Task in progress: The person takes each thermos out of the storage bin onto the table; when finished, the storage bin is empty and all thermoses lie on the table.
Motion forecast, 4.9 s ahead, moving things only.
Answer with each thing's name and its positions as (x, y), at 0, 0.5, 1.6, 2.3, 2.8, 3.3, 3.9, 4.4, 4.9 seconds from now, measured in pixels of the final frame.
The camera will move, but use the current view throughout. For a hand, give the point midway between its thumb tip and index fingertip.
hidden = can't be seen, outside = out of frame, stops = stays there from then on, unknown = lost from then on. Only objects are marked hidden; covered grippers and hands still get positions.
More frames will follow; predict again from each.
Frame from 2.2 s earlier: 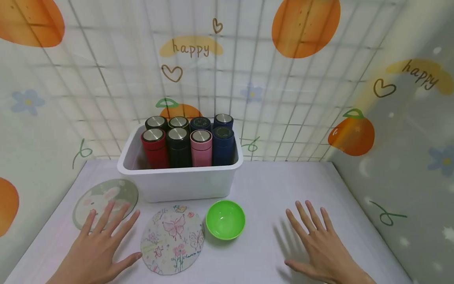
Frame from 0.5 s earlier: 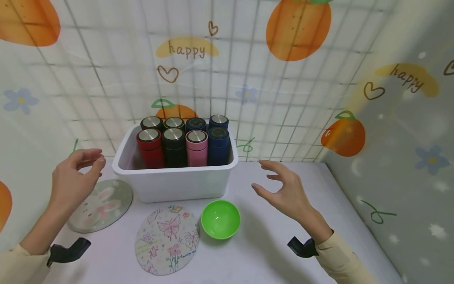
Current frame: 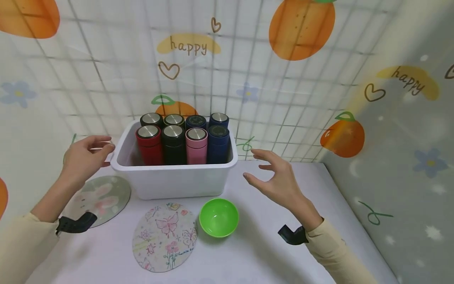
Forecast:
left hand: (112, 141) (117, 143) stops
right hand: (246, 164) (242, 156) (231, 141) (223, 134) (217, 133) (215, 133) (215, 136) (215, 138) (218, 131)

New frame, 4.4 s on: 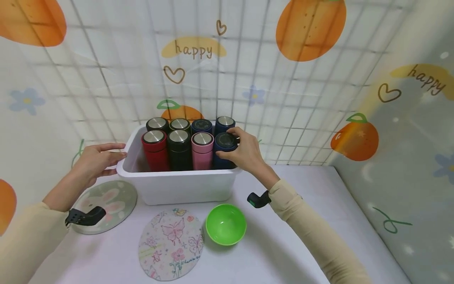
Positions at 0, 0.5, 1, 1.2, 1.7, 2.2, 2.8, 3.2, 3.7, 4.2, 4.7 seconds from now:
navy thermos with black lid: (225, 151) (227, 148) (228, 143) (229, 142) (231, 137) (234, 130) (250, 115) (262, 115) (272, 122) (267, 136) (260, 144)
right hand: (221, 142) (224, 135) (227, 127) (227, 125) (230, 117) (235, 106) (257, 92) (270, 92) (280, 100) (272, 115) (264, 123)

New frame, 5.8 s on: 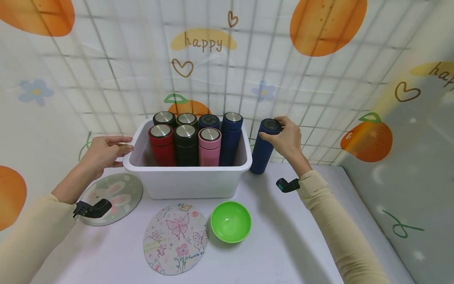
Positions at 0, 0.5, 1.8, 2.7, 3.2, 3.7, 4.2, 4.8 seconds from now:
right hand: (266, 126) (265, 126) (270, 117) (254, 114) (244, 115) (239, 116) (235, 113) (229, 116)

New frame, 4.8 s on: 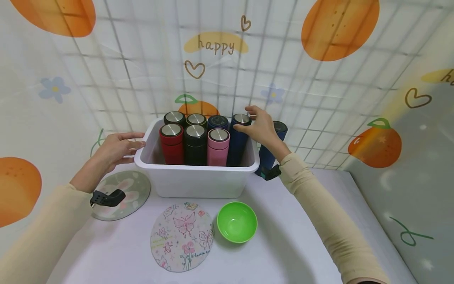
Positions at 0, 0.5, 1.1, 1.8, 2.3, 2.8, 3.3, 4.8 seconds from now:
navy thermos with silver lid: (238, 140) (237, 140) (237, 141) (237, 143) (241, 141) (243, 135) (245, 127) (261, 115)
right hand: (238, 117) (235, 120) (234, 123) (235, 128) (242, 123) (243, 117) (246, 109) (267, 99)

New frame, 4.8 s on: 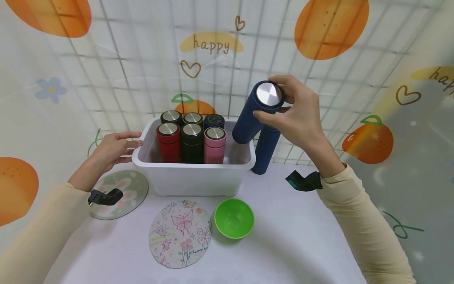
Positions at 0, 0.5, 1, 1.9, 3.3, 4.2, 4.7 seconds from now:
navy thermos with silver lid: (255, 113) (266, 116) (281, 119) (296, 139) (299, 152) (294, 150) (291, 149)
right hand: (260, 97) (274, 101) (292, 103) (306, 121) (304, 133) (299, 131) (296, 129)

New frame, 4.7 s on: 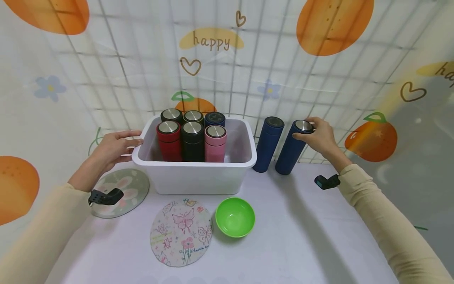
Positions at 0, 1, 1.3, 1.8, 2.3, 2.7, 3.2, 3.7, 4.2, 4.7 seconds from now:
right hand: (298, 127) (305, 123) (308, 120) (307, 114) (292, 114) (280, 119) (264, 124) (254, 127) (242, 130) (233, 133)

